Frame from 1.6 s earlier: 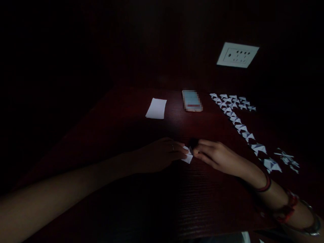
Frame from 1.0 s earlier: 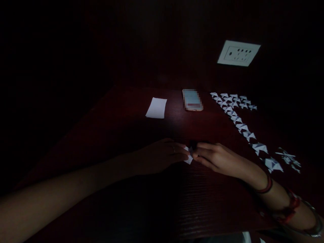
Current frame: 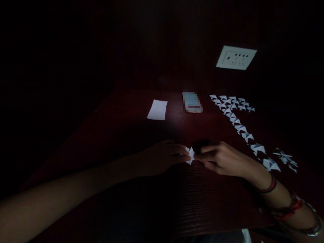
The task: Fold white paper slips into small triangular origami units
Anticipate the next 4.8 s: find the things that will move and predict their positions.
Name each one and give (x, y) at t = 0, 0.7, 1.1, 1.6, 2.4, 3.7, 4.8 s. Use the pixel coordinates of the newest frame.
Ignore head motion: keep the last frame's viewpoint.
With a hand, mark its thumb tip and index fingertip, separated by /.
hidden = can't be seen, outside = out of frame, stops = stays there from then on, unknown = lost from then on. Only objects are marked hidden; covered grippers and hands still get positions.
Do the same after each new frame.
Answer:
left hand: (176, 160)/(192, 162) (179, 159)/(189, 155) (183, 171)/(191, 161) (183, 171)/(193, 158) (181, 165)/(192, 160) (182, 165)/(194, 160) (181, 164)/(192, 157)
right hand: (204, 162)/(195, 162) (199, 156)/(197, 154) (203, 157)/(195, 152) (199, 161)/(193, 154) (199, 157)/(194, 157) (199, 160)/(193, 158) (195, 159)/(194, 157)

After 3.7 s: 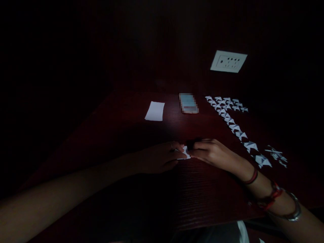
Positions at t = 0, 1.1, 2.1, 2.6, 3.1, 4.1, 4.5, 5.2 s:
left hand: (178, 163)/(189, 158) (177, 161)/(187, 155) (177, 163)/(189, 158) (173, 165)/(190, 161) (172, 167)/(189, 161) (172, 169)/(190, 162) stops
right hand: (194, 157)/(189, 156) (190, 156)/(190, 155) (195, 159)/(190, 159) (198, 160)/(189, 159) (199, 160)/(192, 161) (194, 151)/(194, 154) stops

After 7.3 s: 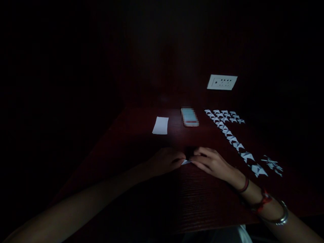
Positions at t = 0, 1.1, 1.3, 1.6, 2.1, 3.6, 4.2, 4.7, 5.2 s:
white folded paper origami piece: (186, 161) (192, 159) (191, 159) (192, 160) (192, 160) (192, 161) (192, 163) stops
left hand: (183, 160)/(185, 160) (185, 168)/(193, 162) (185, 170)/(193, 165) (185, 172)/(194, 167) (185, 172)/(195, 167) (179, 168)/(191, 166) stops
right hand: (195, 164)/(190, 161) (200, 166)/(195, 165) (198, 164)/(194, 165) (198, 163)/(195, 166) (196, 161)/(195, 163) (206, 162)/(199, 164) (200, 169)/(194, 166) stops

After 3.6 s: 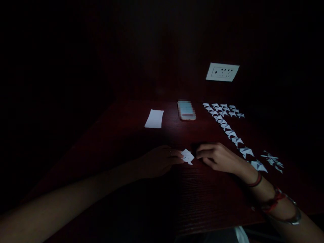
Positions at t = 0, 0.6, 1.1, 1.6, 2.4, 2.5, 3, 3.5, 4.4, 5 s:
white folded paper origami piece: (187, 157) (187, 159) (187, 159) (185, 158) (186, 157) (186, 156) (185, 156) (183, 156) (183, 153) (181, 151)
left hand: (172, 164)/(186, 163) (170, 164)/(186, 163) (170, 162)/(186, 161) (171, 162)/(187, 162) (169, 161)/(185, 160) (170, 162)/(185, 160) (168, 162)/(184, 160) (169, 162)/(184, 160) (171, 163)/(184, 160) (167, 160)/(182, 158)
right hand: (202, 158)/(195, 160) (196, 166)/(189, 162) (196, 166)/(190, 160) (194, 164)/(189, 161) (195, 163)/(190, 163) (194, 164)/(191, 165) (195, 163)/(194, 164) (189, 154)/(187, 158) (186, 153)/(186, 152) (193, 158)/(183, 157)

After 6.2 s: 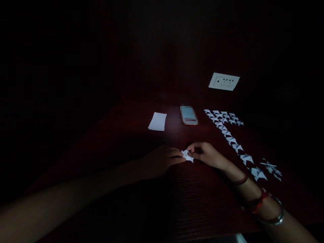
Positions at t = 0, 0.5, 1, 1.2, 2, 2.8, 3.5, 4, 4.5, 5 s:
white folded paper origami piece: (187, 156) (188, 156) (188, 157) (188, 157) (188, 158) (186, 153) (186, 149) (184, 153) (187, 155) (187, 154)
left hand: (175, 164)/(189, 161) (172, 164)/(186, 162) (174, 165)/(187, 161) (173, 164)/(188, 160) (176, 165)/(187, 161) (170, 160)/(186, 149) (164, 147)/(174, 143) (175, 160)/(187, 157) (175, 161)/(187, 157) (176, 160)/(189, 156)
right hand: (189, 154)/(186, 152) (189, 154)/(186, 149) (192, 156)/(184, 156) (193, 158)/(185, 158) (194, 158)/(186, 157) (195, 155)/(187, 149) (186, 154)/(185, 138) (189, 153)/(184, 155) (195, 158)/(189, 153) (193, 158)/(188, 152)

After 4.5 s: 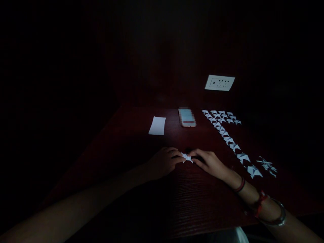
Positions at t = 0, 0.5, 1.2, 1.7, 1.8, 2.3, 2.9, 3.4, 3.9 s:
white folded paper origami piece: (187, 158) (187, 157) (186, 158) (187, 158) (186, 158) (186, 154) (199, 144) (237, 126) (226, 125)
left hand: (176, 164)/(186, 160) (176, 164)/(188, 159) (177, 163)/(189, 159) (176, 164)/(189, 159) (175, 163)/(189, 157) (170, 151)/(179, 148) (179, 151)/(188, 148) (216, 120)/(221, 114) (214, 117)/(217, 111)
right hand: (194, 161)/(188, 156) (192, 161)/(188, 156) (193, 161)/(187, 160) (194, 161)/(188, 159) (193, 162)/(187, 154) (191, 158)/(187, 151) (206, 148)/(201, 142) (240, 128)/(237, 125) (228, 125)/(225, 123)

